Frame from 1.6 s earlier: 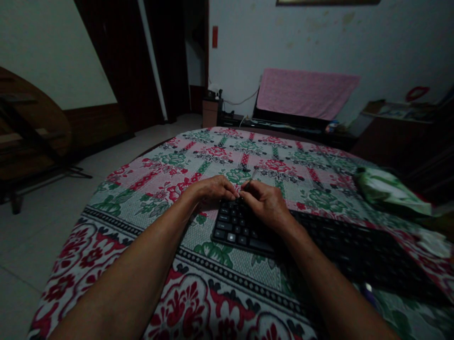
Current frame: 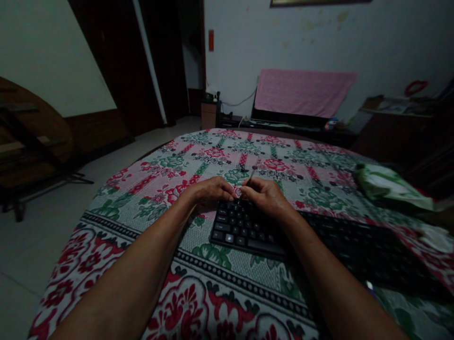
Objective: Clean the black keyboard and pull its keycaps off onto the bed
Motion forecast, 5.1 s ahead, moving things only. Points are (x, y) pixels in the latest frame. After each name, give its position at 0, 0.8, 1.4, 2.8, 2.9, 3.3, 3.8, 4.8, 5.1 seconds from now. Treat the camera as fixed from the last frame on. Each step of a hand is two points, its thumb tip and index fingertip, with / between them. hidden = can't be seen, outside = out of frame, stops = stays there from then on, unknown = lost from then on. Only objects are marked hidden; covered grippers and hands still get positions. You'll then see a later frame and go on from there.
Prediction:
thin metal prying tool: (250, 178) (256, 183) (259, 182) (275, 178) (274, 179) (274, 179) (274, 178) (267, 179) (261, 182)
black keycap: hidden (239, 193) (234, 187) (246, 170) stops
left hand: (232, 201)/(237, 201) (240, 197)/(241, 193) (232, 193)/(234, 193) (245, 174)/(245, 167) (243, 174)/(246, 166) (243, 173)/(248, 169) (242, 171)/(246, 169) (235, 178)/(238, 175) (238, 195)/(239, 195)
right hand: (243, 188)/(242, 191) (250, 188)/(248, 187) (254, 185)/(252, 184) (268, 181)/(266, 181) (268, 182)/(266, 181) (267, 181)/(265, 182) (267, 181)/(265, 181) (261, 182)/(259, 181) (256, 188)/(253, 186)

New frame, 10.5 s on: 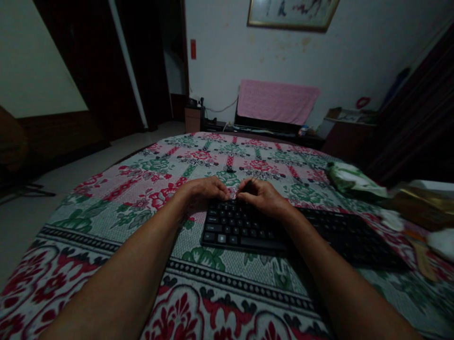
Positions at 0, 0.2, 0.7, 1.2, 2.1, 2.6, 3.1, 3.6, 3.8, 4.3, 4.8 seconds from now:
thin metal prying tool: (248, 183) (248, 183) (243, 183) (241, 186) (250, 181) (250, 180) (255, 182) stops
black keycap: hidden hidden hidden hidden (235, 198) (237, 196) (234, 187) (238, 171) (237, 170) (235, 171) (230, 170)
left hand: (228, 201)/(228, 202) (227, 201)/(228, 202) (228, 201)/(227, 201) (228, 201)/(227, 202) (230, 202)/(234, 201) (234, 201)/(232, 202) (235, 188)/(232, 189) (239, 171)/(237, 169) (239, 172)/(235, 170) (238, 172)/(233, 171) (230, 177)/(229, 179)
right hand: (240, 196)/(239, 190) (239, 196)/(238, 191) (237, 197)/(234, 193) (238, 198)/(234, 194) (240, 190)/(242, 186) (240, 188)/(242, 184) (249, 189)/(250, 186) stops

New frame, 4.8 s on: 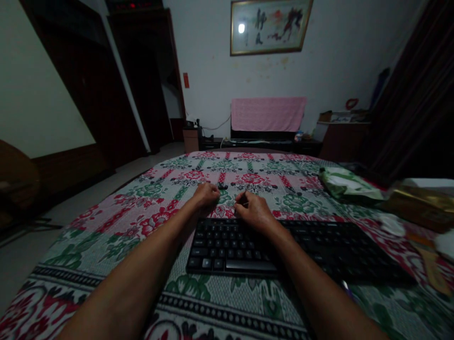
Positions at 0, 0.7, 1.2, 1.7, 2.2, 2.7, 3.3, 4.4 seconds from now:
thin metal prying tool: (242, 195) (243, 204) (238, 206) (237, 203) (234, 204) (236, 204) (239, 199) (258, 194)
black keycap: hidden hidden hidden hidden hidden hidden (218, 217) (227, 199)
left hand: (220, 194)/(219, 197) (220, 221)/(224, 220) (219, 220)/(224, 221) (219, 221)/(225, 220) (218, 220)/(224, 220) (219, 221)/(225, 220) (219, 221)/(224, 221) (228, 199)/(228, 199)
right hand: (237, 205)/(237, 201) (235, 211)/(236, 206) (231, 216)/(230, 212) (229, 215)/(229, 211) (228, 218)/(226, 214) (229, 214)/(228, 210) (231, 208)/(236, 203) (249, 202)/(252, 198)

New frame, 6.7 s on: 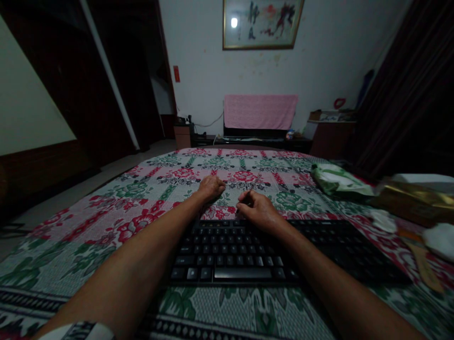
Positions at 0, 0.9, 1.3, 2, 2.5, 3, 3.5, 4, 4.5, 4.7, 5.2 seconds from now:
thin metal prying tool: (246, 195) (246, 194) (246, 196) (243, 198) (238, 200) (237, 201) (233, 201) (228, 203) (229, 202) (232, 199) (236, 197)
left hand: (223, 188)/(224, 190) (220, 186)/(223, 182) (219, 214)/(220, 215) (215, 225)/(215, 226) (216, 223)/(216, 224) (215, 223)/(216, 224) (215, 223)/(218, 223) stops
right hand: (238, 205)/(239, 201) (238, 204)/(239, 200) (238, 204)/(240, 200) (233, 205)/(237, 200) (229, 212)/(230, 206) (229, 216)/(227, 212) (227, 215)/(226, 211) (226, 218)/(222, 214) (226, 214)/(224, 211) (226, 211)/(227, 208) (228, 208)/(232, 201)

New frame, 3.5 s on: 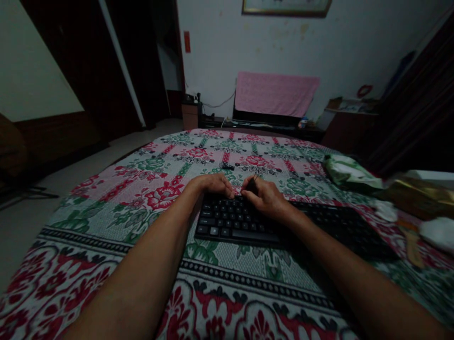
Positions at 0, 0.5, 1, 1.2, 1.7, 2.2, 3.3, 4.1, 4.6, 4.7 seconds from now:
thin metal prying tool: (252, 180) (247, 182) (248, 181) (251, 178) (254, 177) (257, 178) (264, 176) stops
black keycap: hidden hidden hidden hidden hidden (246, 192) (236, 177) hidden hidden hidden
left hand: (232, 199)/(234, 199) (231, 198)/(235, 198) (231, 198)/(235, 198) (232, 198)/(234, 199) (232, 199)/(236, 198) (243, 197)/(245, 196) (235, 176)/(234, 176) (238, 167)/(236, 166) stops
right hand: (246, 192)/(244, 188) (244, 195)/(240, 191) (244, 191)/(243, 188) (245, 189)/(245, 186) (247, 186)/(250, 181) (248, 186)/(251, 182) (255, 182)/(258, 179) stops

